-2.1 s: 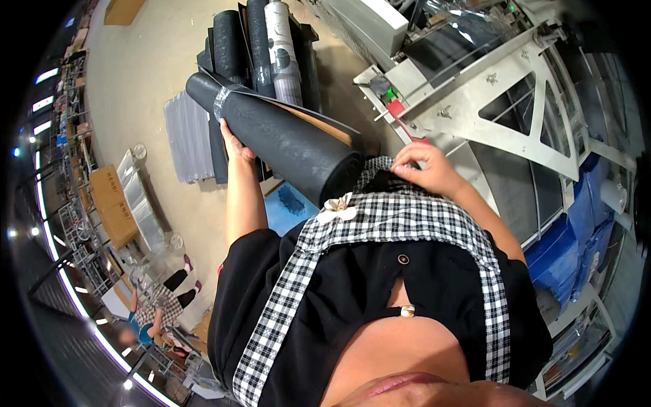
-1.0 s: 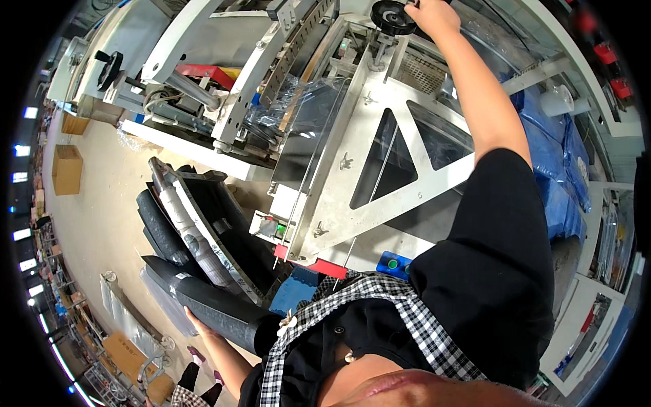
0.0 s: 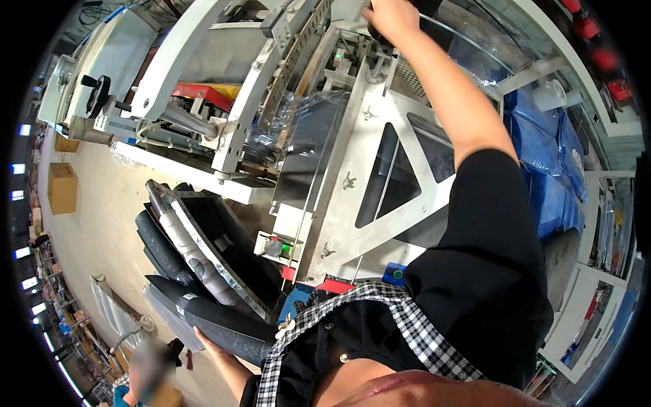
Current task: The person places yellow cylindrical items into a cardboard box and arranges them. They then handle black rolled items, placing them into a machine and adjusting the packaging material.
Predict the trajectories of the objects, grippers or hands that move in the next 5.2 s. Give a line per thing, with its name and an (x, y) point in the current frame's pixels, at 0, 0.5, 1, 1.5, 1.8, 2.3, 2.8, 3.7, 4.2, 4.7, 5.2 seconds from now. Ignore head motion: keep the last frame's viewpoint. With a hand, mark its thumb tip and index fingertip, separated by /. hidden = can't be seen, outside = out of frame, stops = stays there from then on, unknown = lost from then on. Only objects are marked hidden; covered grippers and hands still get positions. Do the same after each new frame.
black rolled mat with tape band: (214, 321) (213, 317) (213, 321) (226, 314) (214, 325) (320, 379) (490, 264) (481, 212) (449, 177) (410, 153) (408, 157)
black handwheel: (384, 26) (390, 27) (389, 36) (389, 41) (389, 41) (389, 41) (389, 41) (389, 41) (389, 41) hidden hidden
left hand: (192, 328)/(206, 314) (193, 327)/(207, 313) (195, 332)/(210, 319) (204, 328)/(209, 302) (196, 337)/(193, 306) (268, 405)/(254, 355) (472, 317)/(468, 285) (452, 203)/(458, 216) (407, 180)/(408, 179) (273, 145)/(268, 161) (282, 134)/(288, 139)
right hand: (369, 10)/(375, 5) (402, 7)/(409, 5) (405, 23)/(414, 20) (258, 302)/(241, 269) (262, 347)/(221, 308) (379, 382)/outside (486, 314)/(528, 275) (496, 245)/(502, 208) (468, 198)/(459, 159) (490, 223)/(513, 205) (504, 223)/(503, 220)

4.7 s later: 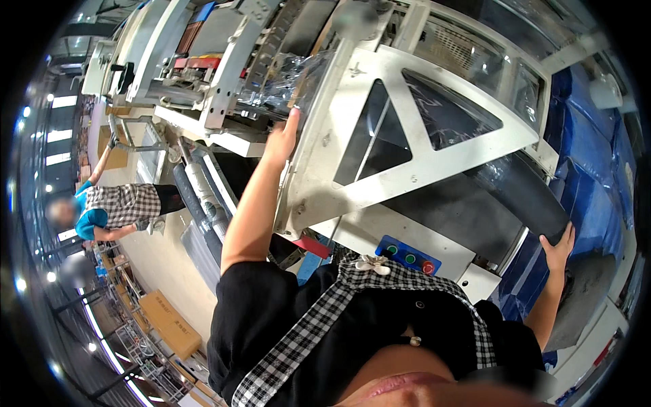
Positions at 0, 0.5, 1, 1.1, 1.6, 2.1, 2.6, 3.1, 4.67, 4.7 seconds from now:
black rolled mat with tape band: (463, 137) (455, 138) (419, 127) (416, 127) (400, 135) (395, 136) (389, 125) (386, 124) (311, 78) (308, 77)
clear plastic wrapping film: (290, 86) (290, 86) (288, 83) (292, 82) (286, 82) (290, 83) (299, 82) (299, 76) (298, 81) (300, 81)
left hand: (293, 111)/(294, 129) (311, 102)/(316, 108) (283, 102)/(293, 102) (279, 96)/(289, 98) (296, 101)/(307, 98) (300, 101)/(302, 101) (296, 108)/(302, 106) (288, 93)/(297, 94) (296, 93)/(311, 100) (297, 94)/(312, 102)
right hand: (543, 236)/(572, 219) (558, 240)/(558, 236) (531, 216)/(530, 211) (526, 211)/(524, 207) (518, 211)/(517, 210) (525, 214)/(523, 211) (502, 193)/(500, 190) (475, 176)/(473, 172) (465, 168)/(458, 161) (466, 168)/(458, 161)

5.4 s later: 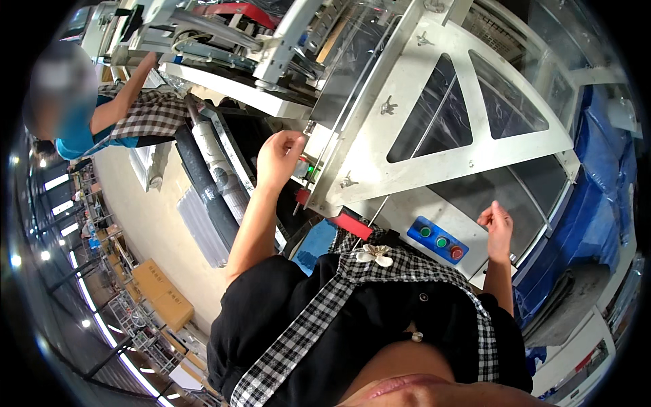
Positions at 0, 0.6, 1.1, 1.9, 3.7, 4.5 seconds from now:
left hand: (302, 140)/(299, 137) (274, 227)/(248, 227) (268, 223)/(249, 222) (265, 243)/(247, 238) unknown
right hand: (496, 204)/(484, 216) (455, 205)/(453, 217) (473, 208)/(468, 216) (470, 173)/(464, 183) (477, 207)/(476, 211) (449, 240)/(449, 243)

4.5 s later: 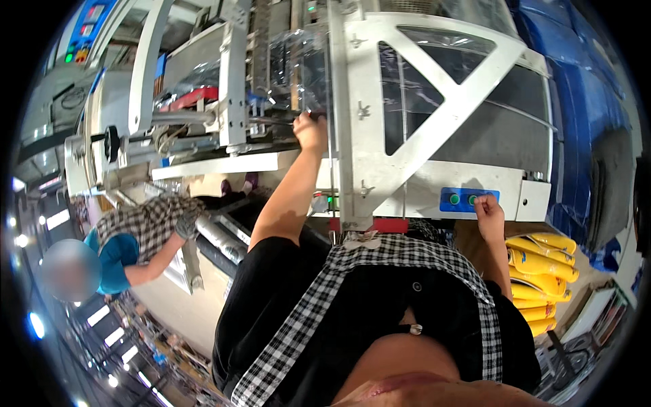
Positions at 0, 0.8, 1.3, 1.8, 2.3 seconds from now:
clear plastic wrapping film: (300, 76) (298, 62) (301, 77) (308, 71) (303, 77)
left hand: (322, 118)/(307, 114) (302, 74)/(290, 81) (285, 104)/(292, 105) (281, 87)/(297, 94) (283, 101)/(292, 102)
right hand: (476, 200)/(478, 203) (467, 212)/(467, 216) (465, 221)/(468, 218) (455, 231)/(471, 208) (455, 225)/(460, 203)

